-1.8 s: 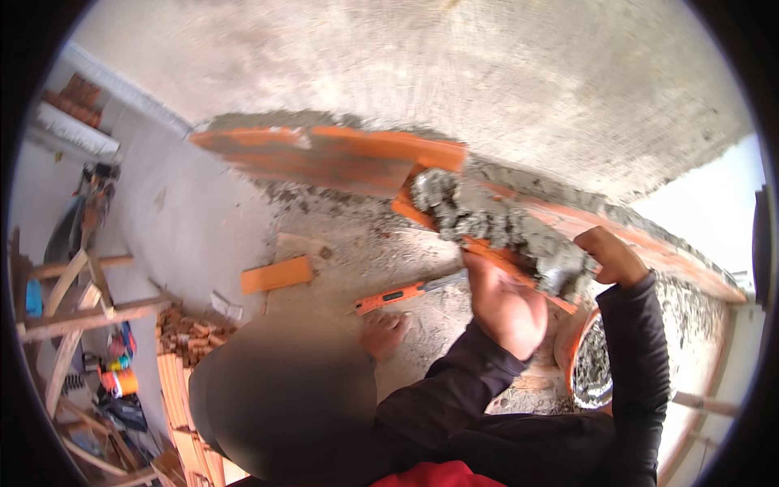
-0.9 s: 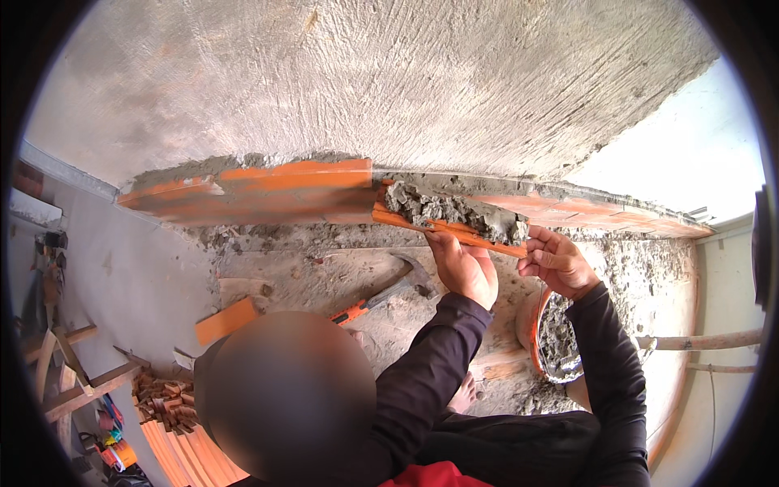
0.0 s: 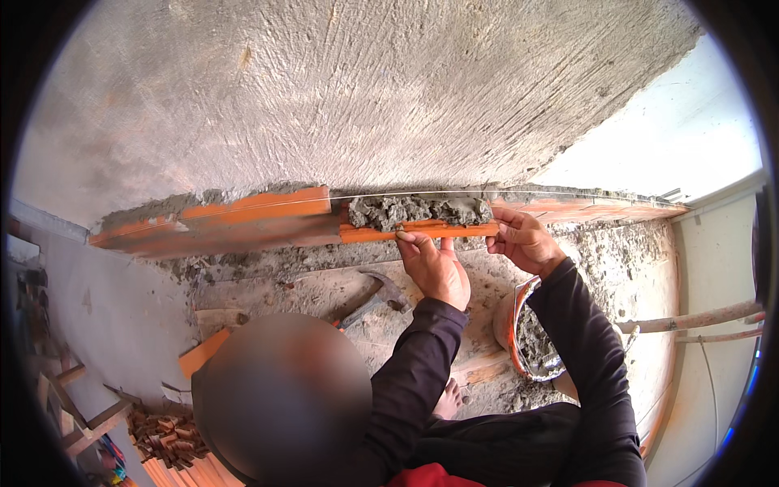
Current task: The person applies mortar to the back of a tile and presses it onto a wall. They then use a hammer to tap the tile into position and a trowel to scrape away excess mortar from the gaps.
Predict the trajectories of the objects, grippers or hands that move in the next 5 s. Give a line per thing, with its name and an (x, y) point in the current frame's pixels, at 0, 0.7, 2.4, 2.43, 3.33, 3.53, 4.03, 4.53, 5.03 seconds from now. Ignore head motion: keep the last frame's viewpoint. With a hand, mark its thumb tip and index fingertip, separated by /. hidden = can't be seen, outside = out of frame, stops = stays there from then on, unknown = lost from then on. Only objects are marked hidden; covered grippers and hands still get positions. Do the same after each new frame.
long orange terracotta tile: (420, 223) (422, 216) (421, 197) (421, 196) (425, 199) (421, 201) (413, 195) stops
orange-handled claw hammer: (353, 317) (353, 317) (353, 317) (353, 317) (373, 323) (455, 342) (520, 336) (509, 319) (503, 314)
left hand: (400, 229)/(399, 216) (410, 218)/(408, 210) (463, 197)/(369, 206) (461, 198)/(368, 207) (462, 202)/(364, 211) (456, 201)/(356, 213) (449, 195)/(348, 210) (449, 194)/(349, 207) (448, 214)/(372, 202)
right hand: (500, 225)/(484, 213) (525, 201)/(517, 187) (493, 234)/(486, 229) (481, 247)/(474, 240) (409, 332)/(405, 321) (465, 365)/(466, 348) (508, 452)/(529, 359) (504, 439)/(518, 347) (499, 436)/(515, 341)

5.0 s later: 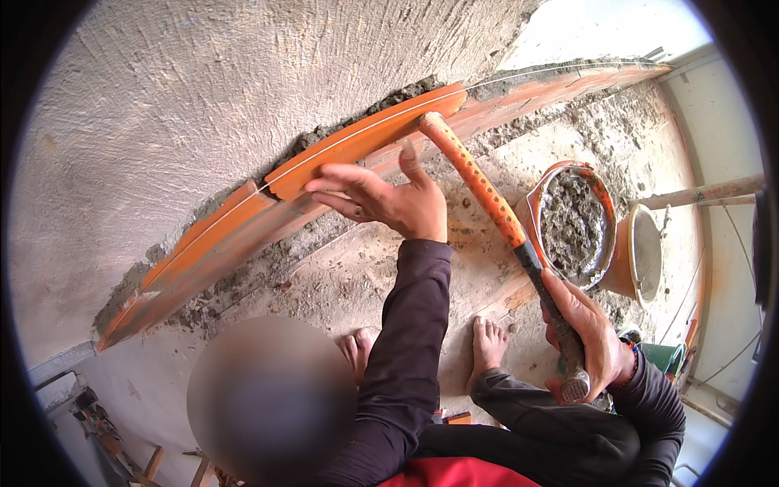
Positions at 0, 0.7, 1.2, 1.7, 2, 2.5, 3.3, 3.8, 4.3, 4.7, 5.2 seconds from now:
long orange terracotta tile: (363, 138) (374, 138) (374, 135) (381, 132) (377, 133) (378, 130) (374, 134) (372, 131) (376, 132) (377, 129) (398, 115)
orange-handled claw hammer: (523, 248) (523, 287) (470, 276) (480, 279) (497, 272) (529, 282) (502, 266) (494, 260) (493, 276) (530, 267) (457, 325)
left hand: (414, 142)/(317, 168) (429, 141)/(349, 150) (427, 139)/(352, 148) (427, 138)/(353, 147) (411, 154)/(343, 164) (313, 163)/(378, 149) (314, 171)/(416, 126) (314, 173)/(419, 121) (316, 174)/(414, 116) (332, 169)/(424, 113) (400, 125)/(478, 111)
right hand: (556, 388)/(547, 272) (558, 455)/(557, 343) (540, 424)/(530, 316) (544, 422)/(542, 312) (566, 417)/(570, 334) (576, 400)/(566, 369) (554, 385)/(547, 351) (545, 394)/(545, 356) (551, 405)/(555, 363) (570, 414)/(575, 369) (533, 437)/(523, 406)

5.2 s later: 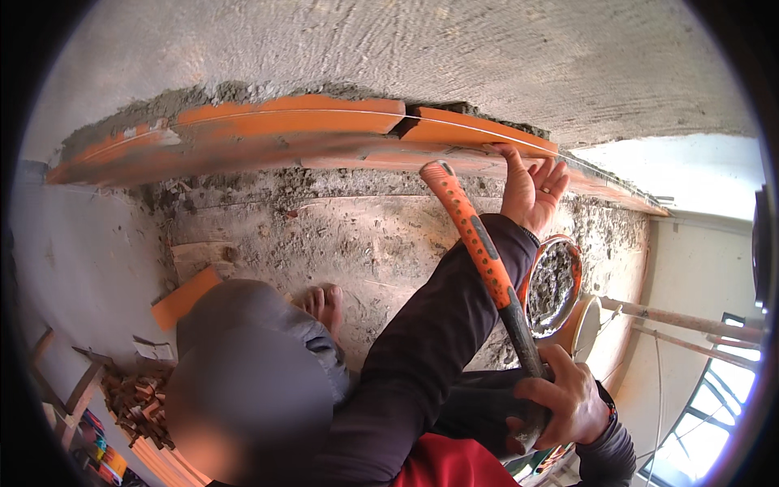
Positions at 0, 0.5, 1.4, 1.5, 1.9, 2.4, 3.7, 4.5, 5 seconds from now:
long orange terracotta tile: (483, 133) (484, 135) (479, 134) (480, 133) (472, 136) (458, 127) (454, 123) (468, 125) (465, 127)
orange-handled claw hammer: (509, 307) (498, 296) (492, 285) (495, 280) (605, 309) (525, 290) (521, 271) (535, 257) (574, 250)
left hand: (491, 143)/(533, 166) (495, 144)/(548, 159) (493, 137)/(543, 155) (492, 137)/(541, 154) (450, 151)/(519, 166) (398, 120)/(459, 164) (402, 124)/(437, 141) (439, 133)/(389, 105) (441, 140)/(424, 110)
right hand: (515, 423)/(519, 391) (502, 408)/(504, 377) (483, 405)/(486, 372) (482, 408)/(486, 374) (569, 433)/(587, 403) (529, 384)/(525, 358) (530, 368)/(524, 339) (559, 350)/(547, 322) (596, 350)/(594, 313)

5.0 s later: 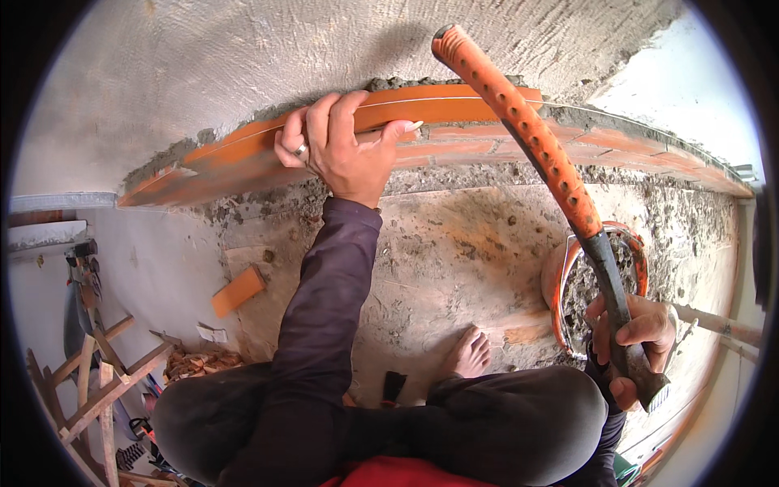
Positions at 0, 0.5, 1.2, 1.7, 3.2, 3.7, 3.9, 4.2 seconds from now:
long orange terracotta tile: (432, 105) (433, 106) (455, 95) (453, 92) (434, 103) stops
orange-handled claw hammer: (592, 236) (565, 235) (569, 279) (573, 263) (480, 296) (418, 309) (412, 285) (461, 279)
left hand: (411, 125)/(365, 101) (418, 123)/(362, 102) (461, 109)/(459, 96) (463, 114)/(455, 93) (346, 146)/(339, 105) (348, 136)/(344, 109) (351, 134)/(340, 106) (356, 135)/(335, 104)
right hand: (612, 398)/(622, 338) (596, 375)/(603, 319) (591, 392)/(590, 346) (596, 380)/(595, 332) (473, 430)/(476, 406) (396, 415)/(398, 386) (396, 399)/(396, 374) (419, 399)/(429, 374)

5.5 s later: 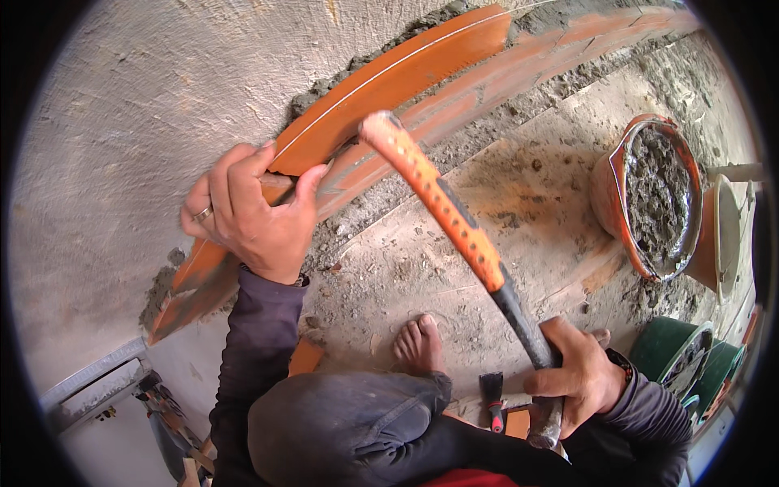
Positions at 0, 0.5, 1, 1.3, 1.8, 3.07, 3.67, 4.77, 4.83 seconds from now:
orange-handled claw hammer: (499, 287) (557, 276) (562, 256) (588, 225) (597, 217) (583, 231) (567, 250) (555, 270) (550, 272)
left hand: (318, 166)/(276, 152) (443, 225)/(381, 155) (455, 205)/(381, 133) (464, 203)/(390, 131) (468, 200)/(395, 131) (447, 194)/(391, 125) (443, 196)/(388, 126) (430, 224)/(372, 156) (428, 226)/(365, 160)
right hand: (535, 419)/(526, 391) (575, 423)/(558, 394) (585, 411)/(572, 377) (595, 392)/(594, 349) (606, 382)/(604, 338) (601, 398)/(597, 351) (592, 404)/(582, 369) (598, 411)/(589, 377) (592, 413)/(580, 382)

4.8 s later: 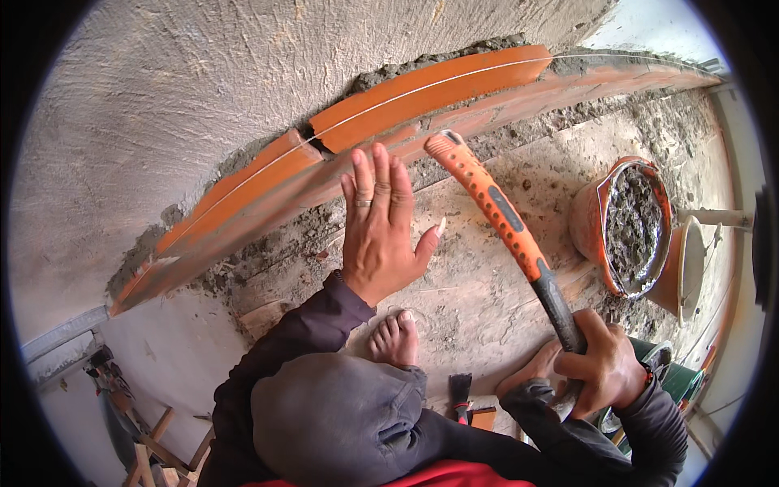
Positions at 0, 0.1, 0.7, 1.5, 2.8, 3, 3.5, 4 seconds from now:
orange-handled claw hammer: (539, 278) (535, 279) (519, 263) (546, 250) (661, 251) (656, 216) (634, 201) (628, 197)
left hand: (431, 223)/(397, 150) (430, 225)/(389, 153) (435, 222)/(388, 151) (473, 203)/(424, 124) (462, 184)/(466, 135) (458, 91)/(479, 51) (435, 68)/(444, 33) (433, 67)/(444, 31)
right hand: (573, 404)/(567, 372) (568, 406)/(559, 376) (556, 399)/(549, 373) (568, 399)/(567, 371) (637, 419)/(653, 378) (651, 393)/(654, 351) (645, 354)/(638, 318) (639, 352)/(636, 315)

